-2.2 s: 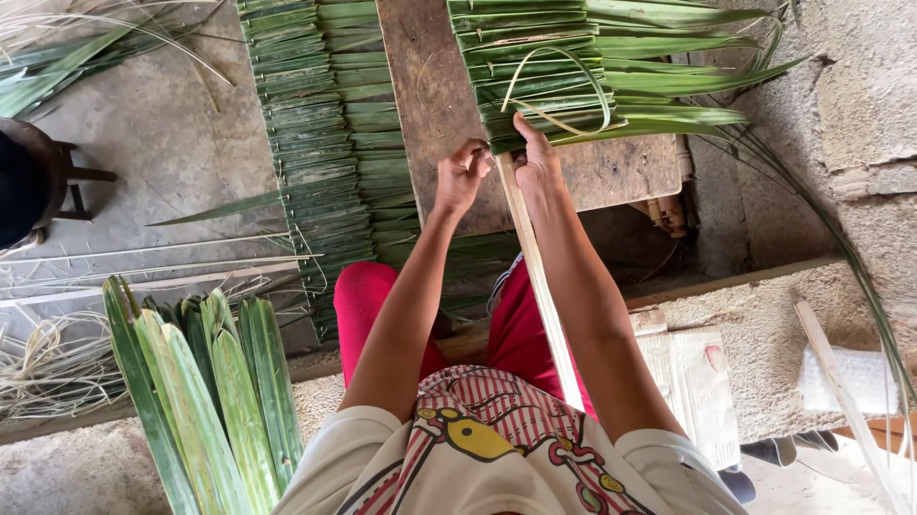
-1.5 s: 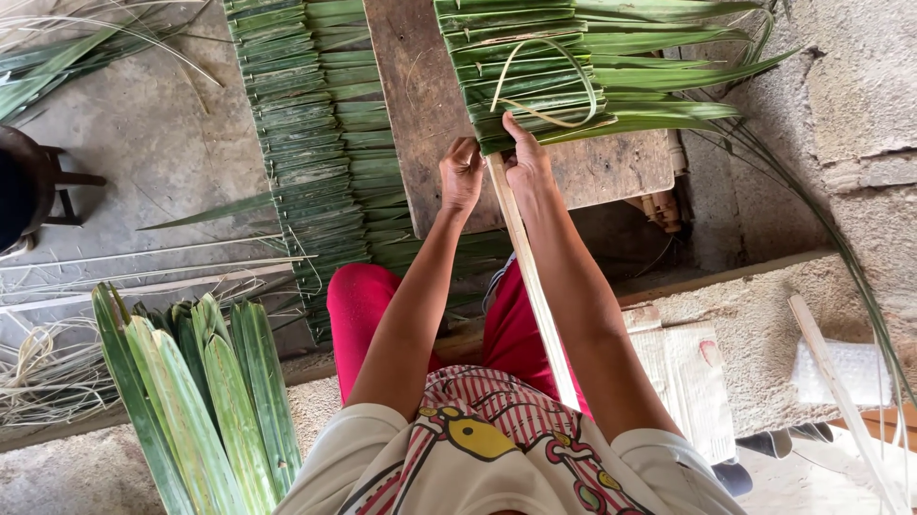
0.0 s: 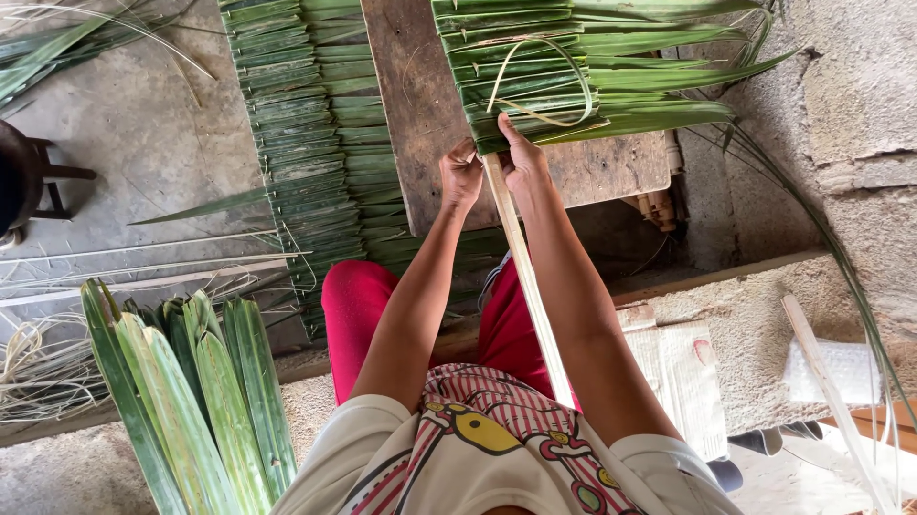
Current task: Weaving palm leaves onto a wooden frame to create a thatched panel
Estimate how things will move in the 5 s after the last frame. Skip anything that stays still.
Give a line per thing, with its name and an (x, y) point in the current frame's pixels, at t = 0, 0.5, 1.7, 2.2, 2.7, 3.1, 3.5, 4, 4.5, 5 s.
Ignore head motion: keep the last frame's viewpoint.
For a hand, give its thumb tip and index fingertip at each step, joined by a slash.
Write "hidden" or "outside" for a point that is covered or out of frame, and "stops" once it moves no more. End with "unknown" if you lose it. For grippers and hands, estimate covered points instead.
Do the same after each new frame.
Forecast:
thin pale binding strip: (565, 51) (563, 55) (512, 86) (494, 97) (466, 83) (516, 38) (492, 53) (499, 43) (520, 40) (536, 108)
left hand: (483, 148)/(492, 146) (484, 148)/(489, 150) (479, 108)/(480, 111) (476, 69)/(488, 66) outside (491, 79)/(488, 82) (502, 91)/(488, 84) (486, 130)/(498, 131) (511, 164)/(521, 158) (536, 231)/(546, 228)
right hand: (497, 107)/(501, 131) (497, 109)/(501, 133) (492, 121)/(495, 143) (494, 119)/(513, 146) (498, 121)/(516, 147) (496, 125)/(506, 140) (496, 128)/(507, 151) (489, 129)/(499, 154) (488, 139)/(506, 165) (482, 118)/(497, 145)

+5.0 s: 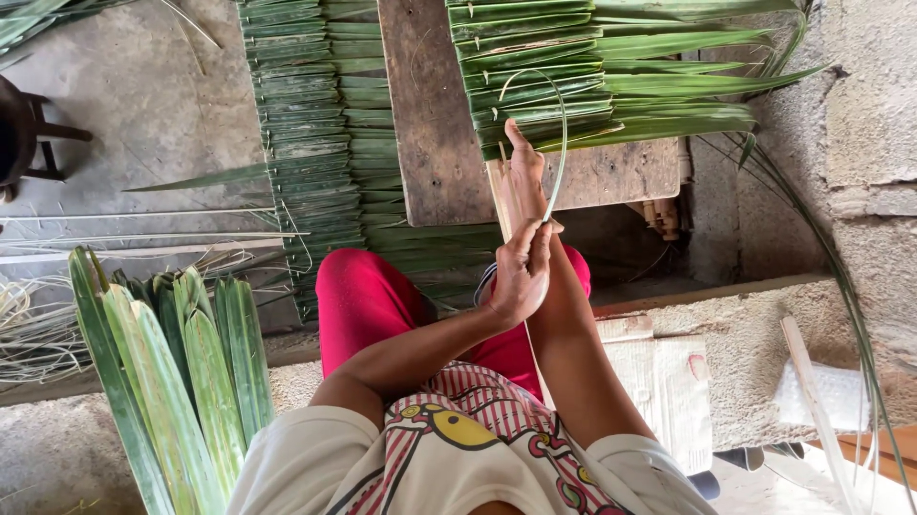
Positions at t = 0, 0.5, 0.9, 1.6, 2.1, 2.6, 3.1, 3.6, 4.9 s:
palm leaf panel on a wooden stick: (555, 74) (556, 76) (561, 79) (573, 81) (555, 92) (573, 93) (559, 93) (561, 79) (549, 101)
thin pale binding strip: (560, 103) (563, 110) (592, 69) stops
left hand: (546, 228)/(557, 225) (549, 231)/(560, 230) (498, 250)/(480, 202) (408, 273)/(416, 272) (408, 276)/(415, 277) (418, 287)/(425, 289) (412, 289)/(421, 289) (249, 352)/(249, 348) (297, 400)/(264, 401)
right hand: (499, 108)/(510, 137) (508, 103)/(520, 131) (541, 124)/(526, 141) (515, 212)/(496, 210) (526, 235)/(490, 232) (550, 224)/(515, 229) (543, 228)/(502, 234) (559, 226)/(530, 222) (534, 227)/(512, 225)

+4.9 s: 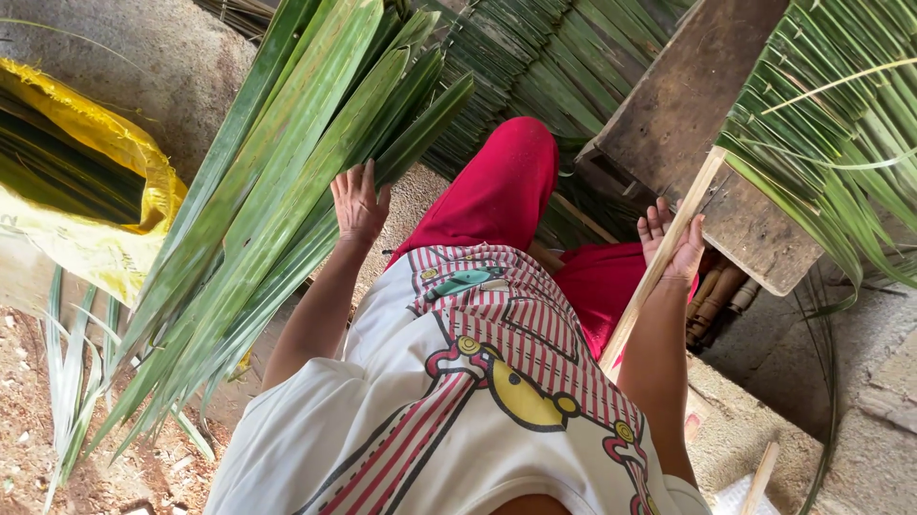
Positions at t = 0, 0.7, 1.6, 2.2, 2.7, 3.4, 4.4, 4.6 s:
palm leaf panel on a wooden stick: (831, 122) (827, 112) (820, 105) (825, 107) (832, 108) (831, 127) (822, 152) (817, 162)
long green palm leaf: hidden hidden (241, 183) (232, 175) (242, 169) (253, 145) (525, 68) (591, 105)
left hand: (389, 185)/(372, 160) (388, 171)/(371, 147) (303, 124)/(259, 106) (254, 87)/(248, 95) (277, 81)/(270, 74) (300, 100)/(281, 80) (634, 133)/(657, 128) (676, 150)/(692, 142)
right hand: (703, 211)/(679, 199) (705, 209)/(682, 196) (703, 213)/(679, 200) (703, 213)/(679, 199) (702, 215)/(679, 203) (703, 219)/(681, 206) (718, 221)/(697, 208) (724, 216)/(702, 199)

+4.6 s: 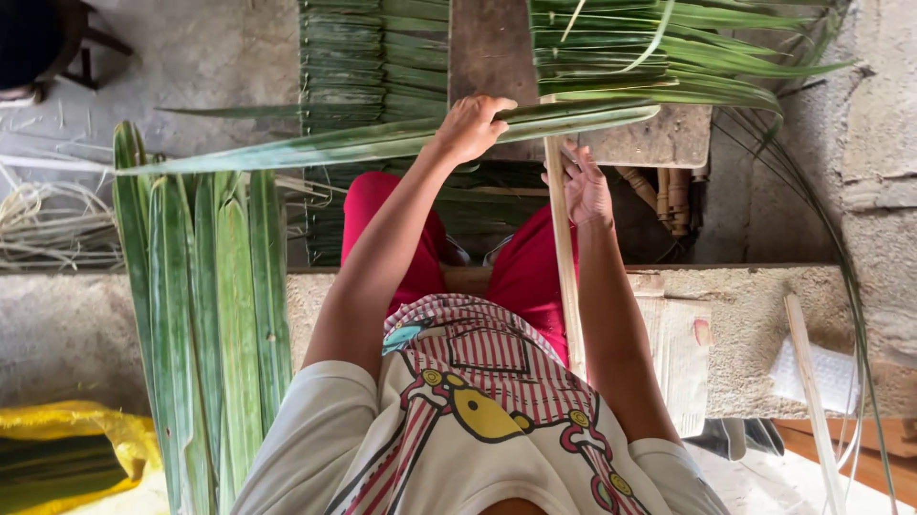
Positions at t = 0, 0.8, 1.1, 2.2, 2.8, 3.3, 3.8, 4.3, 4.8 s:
palm leaf panel on a wooden stick: (630, 50) (619, 50) (616, 45) stops
long green palm leaf: (408, 137) (438, 130) (456, 129) (511, 133) (570, 115) (612, 109) (653, 127) (619, 176) (618, 177)
left hand: (504, 125)/(513, 107) (521, 122)/(525, 103) (515, 119)/(508, 121) (557, 108)/(533, 126) (549, 102)/(540, 115) (548, 97)/(535, 107) (546, 113)/(540, 118) (547, 107)/(538, 110) (540, 95)/(541, 111)
right hand: (588, 146)/(567, 139) (571, 104)/(571, 120) (570, 102)/(571, 117) (569, 107)/(566, 120) (605, 130)/(586, 148) (611, 98)/(605, 123) (615, 100)/(612, 133) (599, 137)/(586, 151) (605, 141)/(592, 139)

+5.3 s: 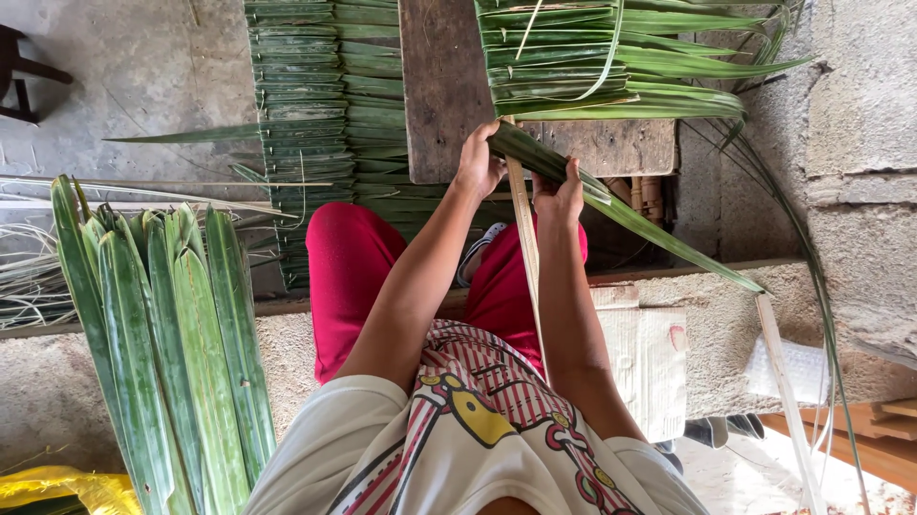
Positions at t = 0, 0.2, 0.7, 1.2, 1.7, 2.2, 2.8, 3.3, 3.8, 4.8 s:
long green palm leaf: (595, 193) (595, 194) (595, 194) (611, 163) (603, 146) (607, 150) (606, 140) (613, 143) (612, 120) (625, 111)
left hand: (498, 121)/(498, 130) (496, 133)/(502, 134) (500, 124)/(501, 135) (504, 117)/(501, 132) (494, 118)/(505, 131) (495, 138)/(514, 148) (494, 135)/(515, 152) (495, 132)/(518, 150) (489, 125)/(517, 140) (520, 105)/(512, 122)
right hand: (579, 157)/(570, 153) (578, 159)/(570, 155) (579, 158)/(569, 155) (589, 135)/(579, 137) (591, 124)/(578, 129) (589, 123)/(577, 127) (591, 117)/(583, 139) (596, 112)/(583, 135) (602, 98)/(595, 122) (593, 99)/(580, 123)

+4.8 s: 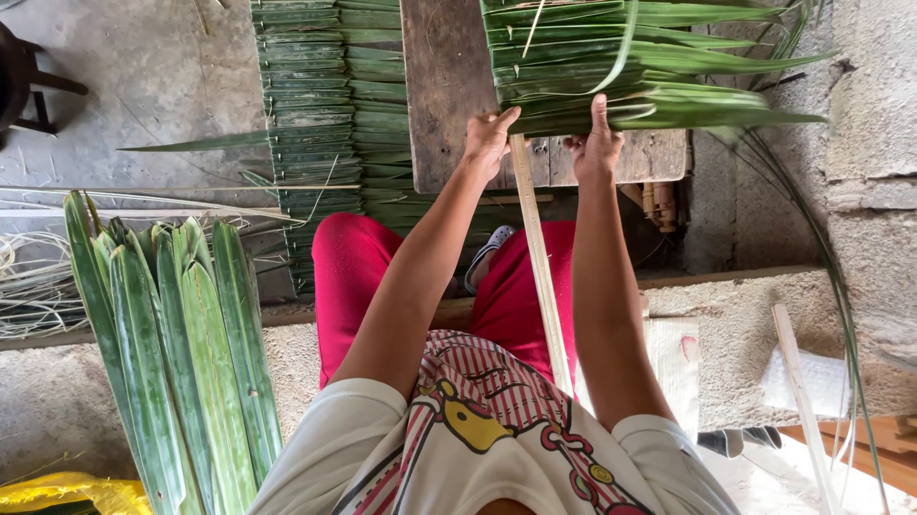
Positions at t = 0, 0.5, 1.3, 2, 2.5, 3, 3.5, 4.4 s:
palm leaf panel on a wooden stick: (590, 66) (587, 70) (585, 52) (582, 47) (584, 48) (586, 72) (584, 66) (583, 57)
thin pale binding strip: (632, 14) (632, 14) outside outside outside (584, 29) (588, 48) (593, 48)
long green palm leaf: (630, 112) (634, 121) (642, 125) (640, 126) (643, 127) (644, 129) stops
left hand: (522, 107)/(514, 124) (519, 114)/(503, 131) (529, 55)/(522, 49) (512, 53)/(529, 59) (512, 44)/(519, 45) (523, 101)/(512, 113) (523, 102)/(518, 106) (525, 124)/(516, 119)
right hand: (597, 99)/(584, 123) (553, 104)/(529, 144) (546, 102)/(556, 133) (544, 101)/(554, 132) (546, 100)/(554, 130) (546, 101)/(559, 135) (542, 102)/(562, 140) (549, 111)/(546, 129)

